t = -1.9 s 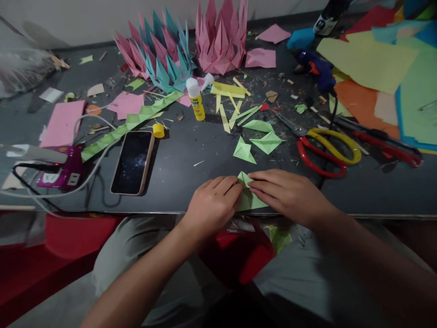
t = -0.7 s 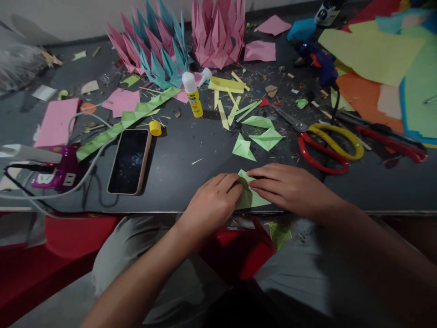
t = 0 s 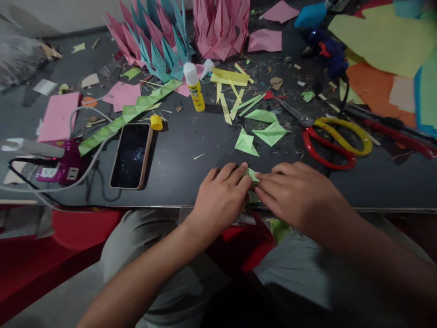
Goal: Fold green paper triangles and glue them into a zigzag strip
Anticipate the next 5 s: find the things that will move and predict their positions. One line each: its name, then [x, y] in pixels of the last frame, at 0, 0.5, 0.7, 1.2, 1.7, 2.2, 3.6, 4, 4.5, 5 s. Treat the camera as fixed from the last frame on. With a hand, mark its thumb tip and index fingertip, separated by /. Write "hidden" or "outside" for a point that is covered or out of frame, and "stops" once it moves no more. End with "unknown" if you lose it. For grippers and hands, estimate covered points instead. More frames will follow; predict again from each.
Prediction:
green paper origami piece: [253, 184] [252, 188] [250, 186] [246, 188] [250, 182] [250, 177] [247, 175] [248, 175] [252, 174] [259, 174]
left hand: [244, 188]/[249, 181] [245, 189]/[245, 183] [243, 195]/[246, 182] [232, 206]/[240, 182] [248, 201]/[241, 187] [240, 189]/[241, 189] [242, 204]/[245, 200] [240, 207]/[248, 192] [244, 204]/[243, 200] [250, 187]/[251, 176]
right hand: [258, 187]/[264, 195] [254, 176]/[246, 170] [251, 178]/[242, 167] [253, 179]/[243, 166] [260, 201]/[251, 196] [259, 191]/[257, 193] [255, 179]/[259, 187] [251, 182]/[260, 186] [265, 182]/[274, 180] [264, 177]/[266, 167]

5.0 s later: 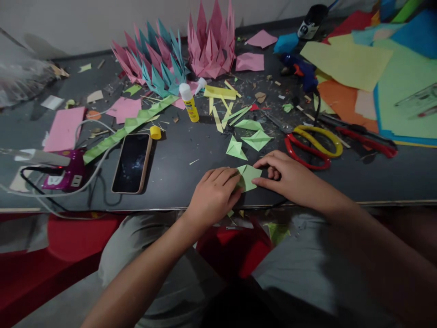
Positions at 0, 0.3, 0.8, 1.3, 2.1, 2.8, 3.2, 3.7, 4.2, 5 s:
left hand: [240, 188]/[241, 179] [247, 190]/[244, 178] [247, 188]/[243, 172] [248, 188]/[241, 165] [246, 182]/[242, 177] [245, 181]/[243, 166] [245, 181]/[244, 165] [245, 181]/[244, 165] [245, 182]/[239, 171] [239, 171]/[237, 174]
right hand: [252, 179]/[254, 170] [251, 172]/[257, 173] [251, 167]/[257, 170] [257, 178]/[246, 174] [257, 176]/[246, 172] [256, 181]/[247, 176] [255, 180]/[246, 178] [267, 174]/[264, 183] [255, 178]/[251, 174] [253, 162]/[250, 163]

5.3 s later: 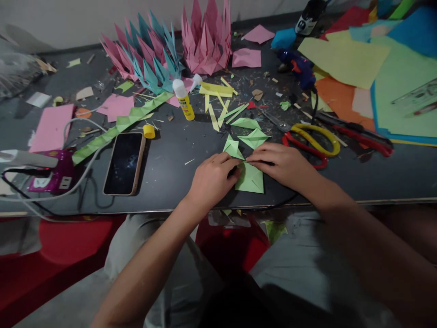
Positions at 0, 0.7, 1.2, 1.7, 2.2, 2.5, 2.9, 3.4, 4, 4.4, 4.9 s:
green paper origami piece: [250, 179] [250, 179] [250, 179] [251, 178] [252, 178] [249, 170] [249, 164] [246, 167] stops
left hand: [236, 169]/[240, 165] [238, 170]/[239, 169] [237, 170]/[238, 169] [237, 170]/[238, 169] [237, 175]/[244, 170] [239, 181]/[239, 177] [242, 181]/[241, 178] [247, 188]/[245, 184] [247, 181]/[249, 181] [247, 181]/[249, 181] [237, 181]/[242, 179]
right hand: [253, 161]/[246, 164] [257, 167]/[247, 166] [256, 166]/[245, 167] [263, 158]/[251, 166] [267, 157]/[254, 164] [249, 185]/[244, 171] [256, 180]/[251, 181] [262, 183]/[257, 186] [259, 177]/[264, 180] [256, 174]/[261, 176] [255, 174]/[261, 176]

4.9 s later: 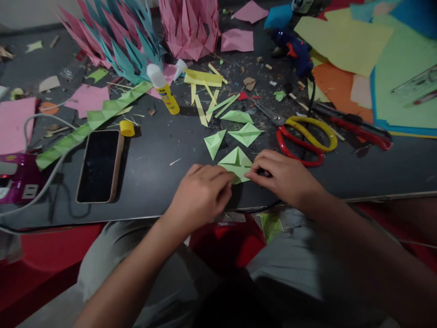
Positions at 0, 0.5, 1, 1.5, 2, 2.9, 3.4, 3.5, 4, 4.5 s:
green paper origami piece: [236, 165] [237, 165] [237, 166] [238, 173] [231, 179] [237, 162] [237, 159] stops
left hand: [228, 184]/[234, 180] [234, 195]/[244, 185] [233, 196]/[242, 187] [233, 199]/[238, 190] [220, 182]/[225, 173] [237, 181]/[236, 180] [235, 177]/[236, 180] stops
right hand: [248, 174]/[254, 176] [248, 174]/[254, 176] [255, 173]/[255, 167] [252, 164]/[237, 166] [249, 172]/[228, 172] [251, 180]/[247, 183] [247, 173]/[248, 175] stops

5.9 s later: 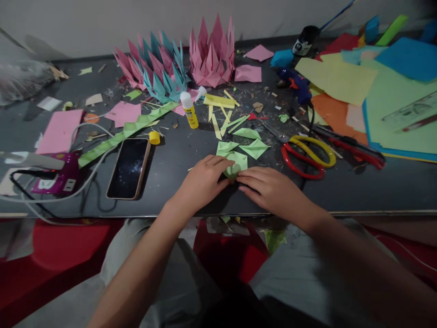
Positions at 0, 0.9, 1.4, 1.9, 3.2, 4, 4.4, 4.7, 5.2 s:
green paper origami piece: [236, 165] [234, 166] [235, 167] [235, 167] [234, 172] [229, 178] stops
left hand: [229, 178]/[234, 166] [231, 181]/[233, 183] [229, 181]/[230, 185] [226, 181]/[231, 184] [222, 172]/[215, 173] [220, 171]/[226, 170] [221, 172]/[224, 167] [216, 173]/[226, 164] [218, 184]/[222, 179]
right hand: [242, 188]/[234, 180] [246, 194]/[237, 187] [246, 192]/[236, 185] [248, 193]/[238, 187] [237, 160]/[240, 162] [234, 168]/[228, 165] [237, 170]/[232, 166] [240, 173]/[244, 177] [241, 180]/[237, 171]

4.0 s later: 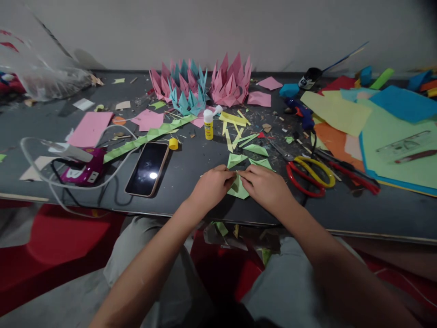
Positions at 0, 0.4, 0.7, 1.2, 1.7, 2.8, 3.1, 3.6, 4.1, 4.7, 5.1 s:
left hand: [231, 179]/[236, 179] [231, 180]/[234, 176] [227, 180]/[236, 173] [230, 190]/[233, 186] [236, 190]/[238, 190] [240, 214]/[243, 194] [240, 216]/[242, 195] [241, 214]/[241, 196] [243, 197]/[238, 199] [243, 195]/[240, 197] [240, 193]/[239, 193]
right hand: [244, 177]/[238, 174] [247, 180]/[242, 176] [249, 183]/[252, 187] [250, 189]/[245, 181] [251, 189]/[245, 179] [248, 192]/[245, 178] [249, 191]/[245, 179] [250, 193]/[244, 182] [254, 189]/[250, 192] [246, 185]/[247, 178] [245, 184]/[246, 175]

